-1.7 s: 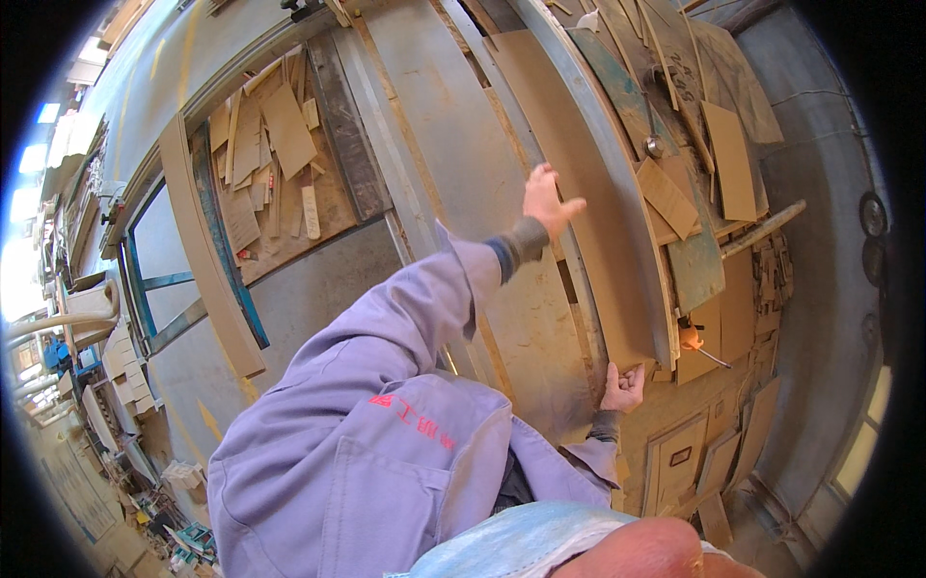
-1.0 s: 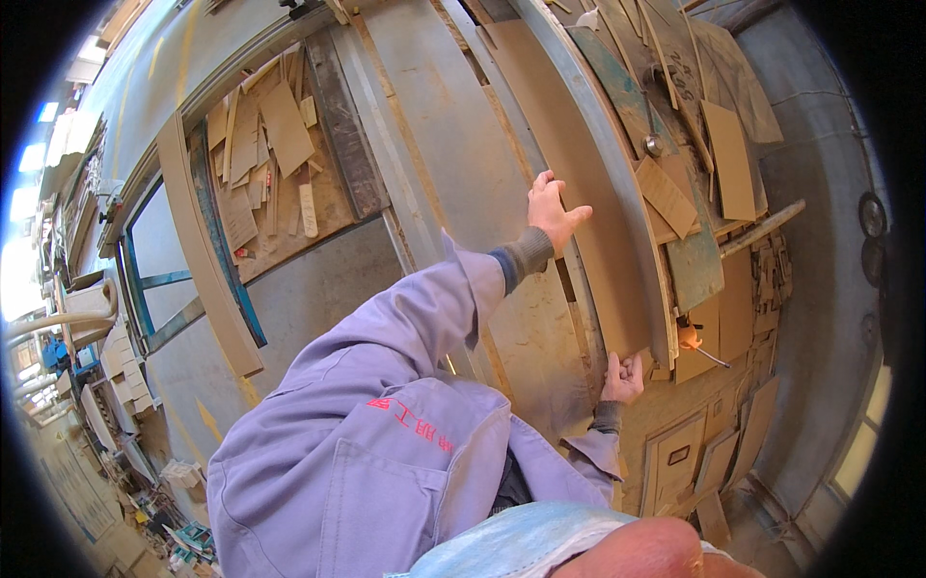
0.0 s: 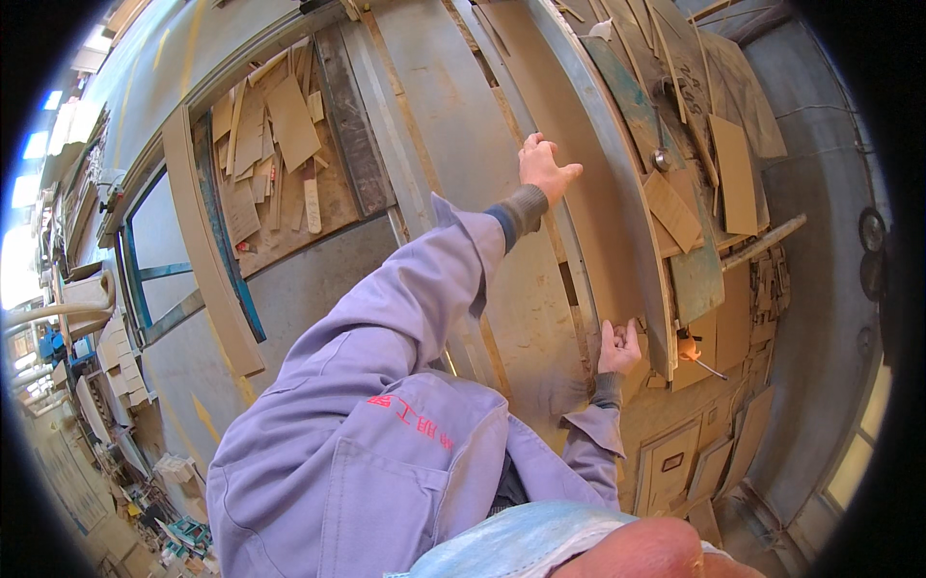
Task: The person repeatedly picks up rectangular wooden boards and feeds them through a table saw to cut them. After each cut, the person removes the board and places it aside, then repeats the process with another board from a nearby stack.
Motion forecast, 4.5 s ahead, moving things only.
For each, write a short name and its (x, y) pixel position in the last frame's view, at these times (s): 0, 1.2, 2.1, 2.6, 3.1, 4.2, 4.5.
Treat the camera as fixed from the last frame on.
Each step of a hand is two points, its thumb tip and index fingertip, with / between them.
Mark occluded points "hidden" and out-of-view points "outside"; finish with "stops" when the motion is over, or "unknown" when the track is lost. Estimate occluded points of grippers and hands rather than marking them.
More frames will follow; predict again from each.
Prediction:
long brown wooden board: (579, 152) (576, 142) (569, 114) (569, 110) (565, 123) (554, 120) (551, 123)
left hand: (577, 170)/(551, 152) (565, 174)/(540, 152) (571, 178)/(547, 158) (576, 181)/(551, 161) (577, 192)/(551, 171) (591, 215)/(565, 195) (587, 216)/(563, 196)
right hand: (608, 324)/(630, 315) (596, 287)/(619, 279) (591, 257)/(617, 247) (587, 240)/(611, 227) (613, 239)/(608, 220) (611, 229)/(606, 213) (608, 231)/(603, 215)

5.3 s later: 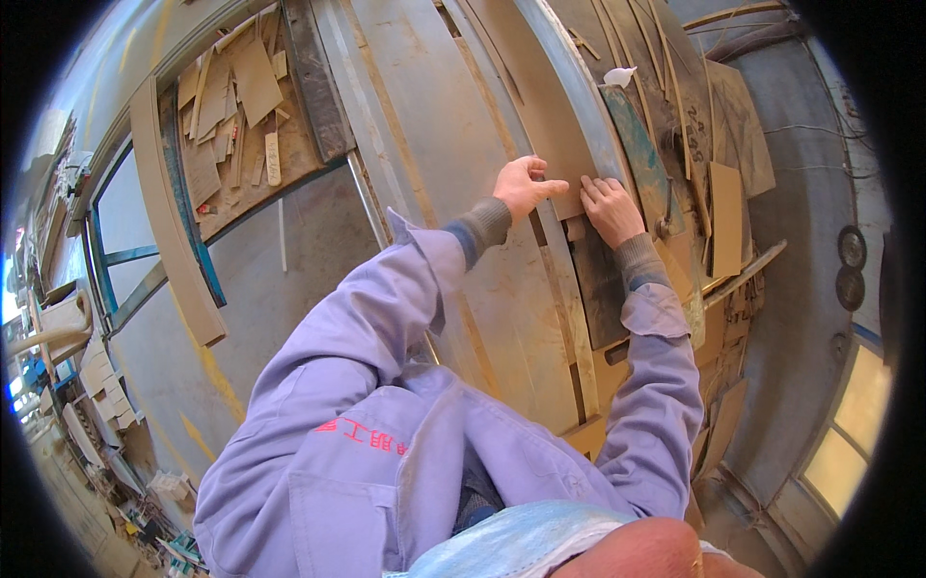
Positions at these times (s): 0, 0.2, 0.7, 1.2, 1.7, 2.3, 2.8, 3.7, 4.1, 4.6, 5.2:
long brown wooden board: (540, 90) (541, 90) (546, 93) (545, 95) (542, 103) (536, 88) (520, 50) (476, 73) (304, 81) (139, 213) (147, 212)
thin wooden offcut strip: hidden hidden hidden hidden hidden hidden (493, 57) (493, 57) (464, 18) (458, 22) (62, 238)
saw sliding table with teal frame: (417, 130) (417, 130) (421, 126) (422, 132) (413, 139) (402, 133) (385, 125) (326, 147) stops
left hand: (561, 186)/(543, 171) (513, 173)/(505, 164) (459, 177)/(452, 172) (462, 174)/(456, 170) (454, 171)/(448, 167) (460, 169)/(454, 168) (461, 178)/(458, 176) (482, 111)/(470, 107) (316, 176)/(307, 162) (184, 274)/(179, 273) (188, 257)/(161, 260)
right hand: (592, 203)/(587, 188) (593, 203)/(589, 188) (596, 195)/(591, 180) (599, 192)/(593, 179) (593, 191)/(587, 178) (596, 183)/(590, 172) (589, 156)/(578, 138) (473, 174)/(479, 165) (523, 113)/(537, 109) (549, 99)/(555, 101) (383, 92)/(384, 55)

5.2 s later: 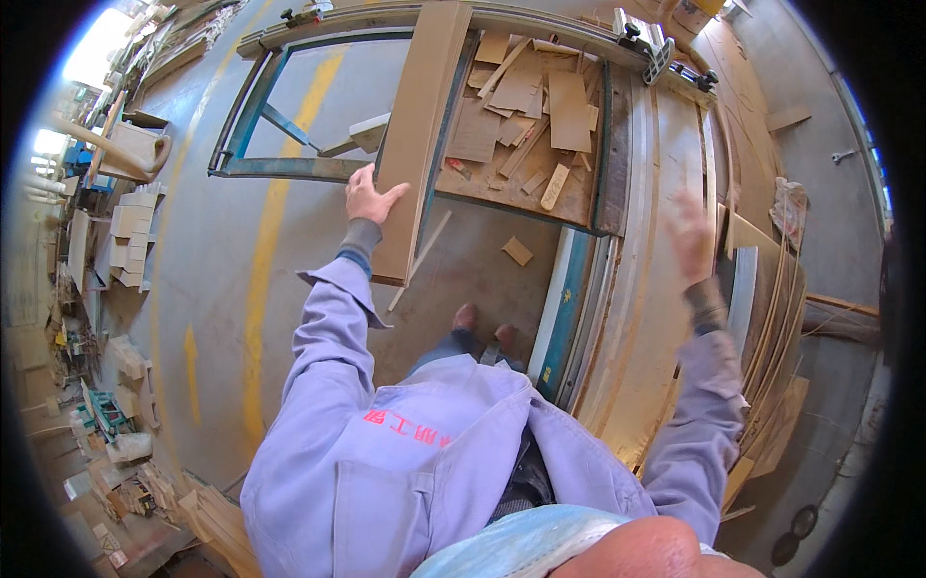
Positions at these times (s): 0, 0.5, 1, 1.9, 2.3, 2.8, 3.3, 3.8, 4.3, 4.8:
long brown wooden board: (421, 123) (419, 112) (419, 112) (407, 82) (416, 69) (393, 154) (386, 186) (332, 251) stops
long brown wooden board: hidden hidden hidden hidden hidden hidden hidden hidden (252, 538) (241, 517)
saw sliding table with teal frame: (651, 224) (661, 233) (654, 245) (649, 253) (653, 240) (650, 292) (646, 356) (616, 364) (610, 332) (572, 391)
stack of long narrow boards: (405, 217) (405, 217) (405, 217) (421, 100) (427, 91) (393, 193) (387, 234) (312, 366) stops
left hand: (406, 188)/(370, 165) (429, 178)/(396, 137) (431, 162)/(394, 120) (425, 121)/(385, 90) (433, 116)/(390, 81) (403, 247)/(353, 211) (395, 271)/(344, 239) (345, 372)/(303, 354) (312, 480)/(292, 479) (290, 529)/(273, 541)
right hand: (665, 222)/(678, 201) (580, 336)/(582, 324) (578, 346)/(579, 341) (575, 363)/(575, 358) (579, 353)/(579, 348) (570, 381)/(572, 380) (564, 414)/(566, 414) (555, 421)/(555, 421) (565, 371)/(565, 371) (520, 366)/(519, 356)

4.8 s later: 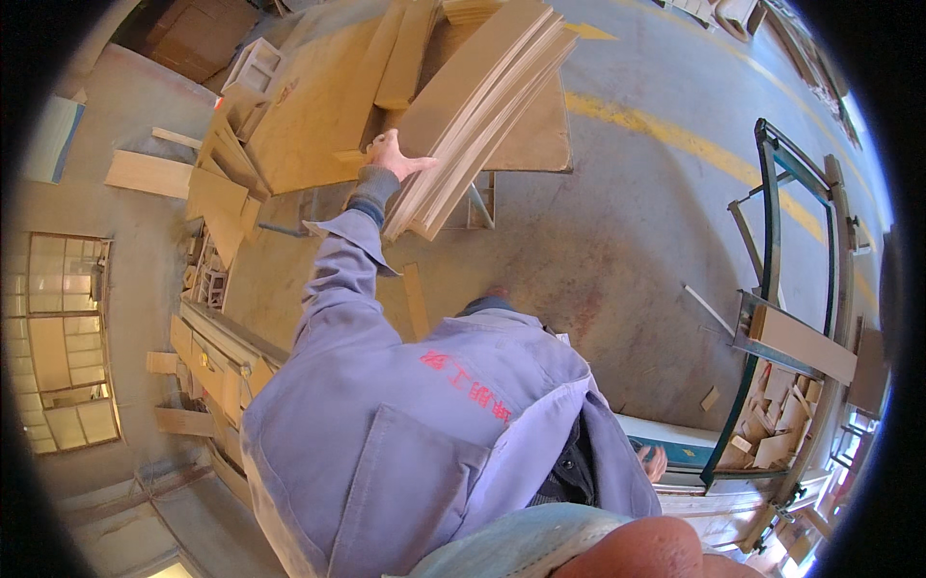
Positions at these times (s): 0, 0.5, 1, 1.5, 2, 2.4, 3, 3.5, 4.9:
long brown wooden board: (460, 90) (465, 102) (448, 108) (525, 96) (622, 181) (705, 337) (605, 535) (589, 543) (598, 546)
left hand: (430, 163)/(392, 128) (444, 172)/(406, 138) (430, 150)/(409, 123) (523, 128)/(519, 116) (600, 78)/(625, 93) (717, 237)/(725, 247) (652, 498)/(662, 497) (627, 522)/(635, 519) (617, 535)/(638, 524)
right hand: (647, 447)/(656, 445) (560, 271)/(564, 250) (472, 232)/(482, 209) (514, 238)/(572, 201) (609, 393)/(643, 400) (587, 479)/(589, 477) (436, 534)/(430, 526) (440, 518)/(435, 515) (451, 499)/(439, 519)

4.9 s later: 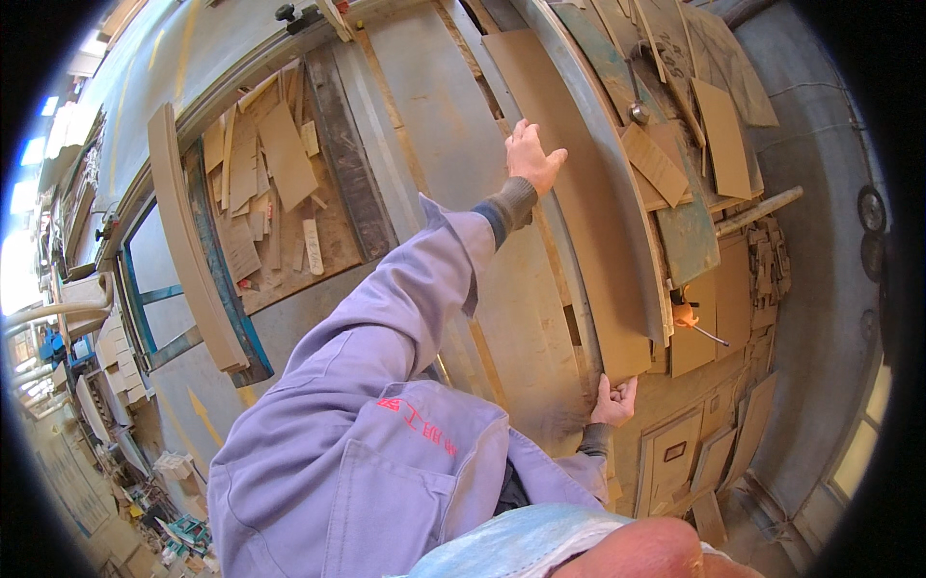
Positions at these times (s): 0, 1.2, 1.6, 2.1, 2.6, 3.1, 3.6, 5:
long brown wooden board: (586, 191) (581, 176) (578, 164) (572, 150) (570, 133) (564, 117) (557, 102) (553, 101)
left hand: (562, 155)/(534, 128) (556, 127)/(527, 109) (553, 126)/(525, 108) (560, 138)/(530, 118) (558, 136)/(530, 114) (555, 125)/(528, 113) (556, 135)/(529, 115) (553, 141)/(526, 128)
right hand: (604, 378)/(634, 370) (603, 363)/(633, 354) (601, 350)/(631, 342) (598, 331)/(628, 324) (597, 312)/(624, 307) (590, 290)/(620, 283) (584, 267)/(614, 260) (579, 236)/(598, 225)

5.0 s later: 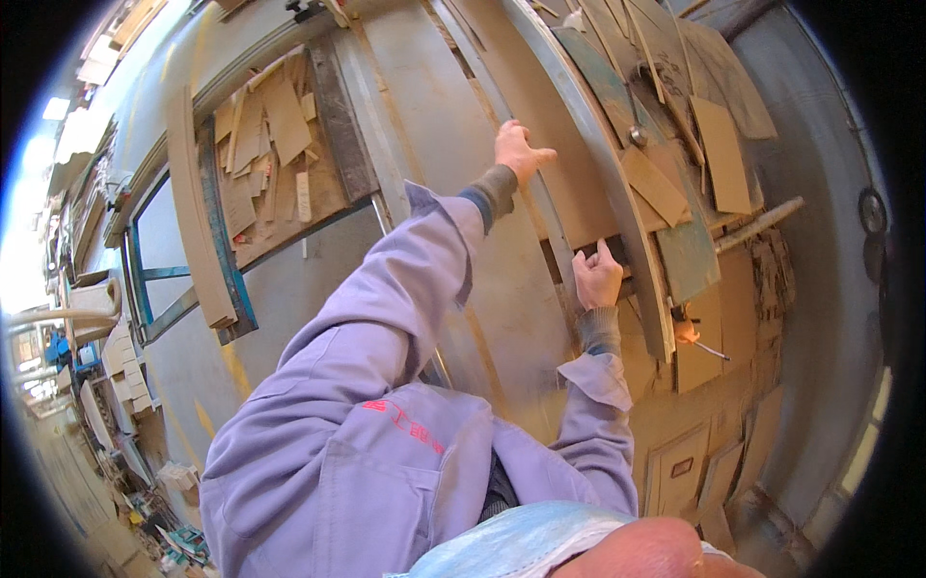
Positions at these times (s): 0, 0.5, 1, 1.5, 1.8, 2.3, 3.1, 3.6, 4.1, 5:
long brown wooden board: (550, 116) (543, 113) (535, 110) (534, 109) (531, 105) (530, 105) (534, 118) (536, 122) (535, 125) (533, 116)
left hand: (551, 154)/(524, 142) (546, 150)/(519, 133) (545, 148)/(517, 130) (548, 157)/(520, 135) (549, 164)/(522, 140) (538, 179)/(523, 166) (453, 221)/(441, 224) stops
right hand: (579, 248)/(596, 237) (597, 234)/(591, 214) (596, 229)/(592, 211) (594, 225)/(590, 208) (592, 222)/(587, 204) (592, 224)/(587, 207) (590, 222)/(586, 209) (590, 220)/(586, 210) (590, 220)/(585, 208) (584, 206)/(580, 196)

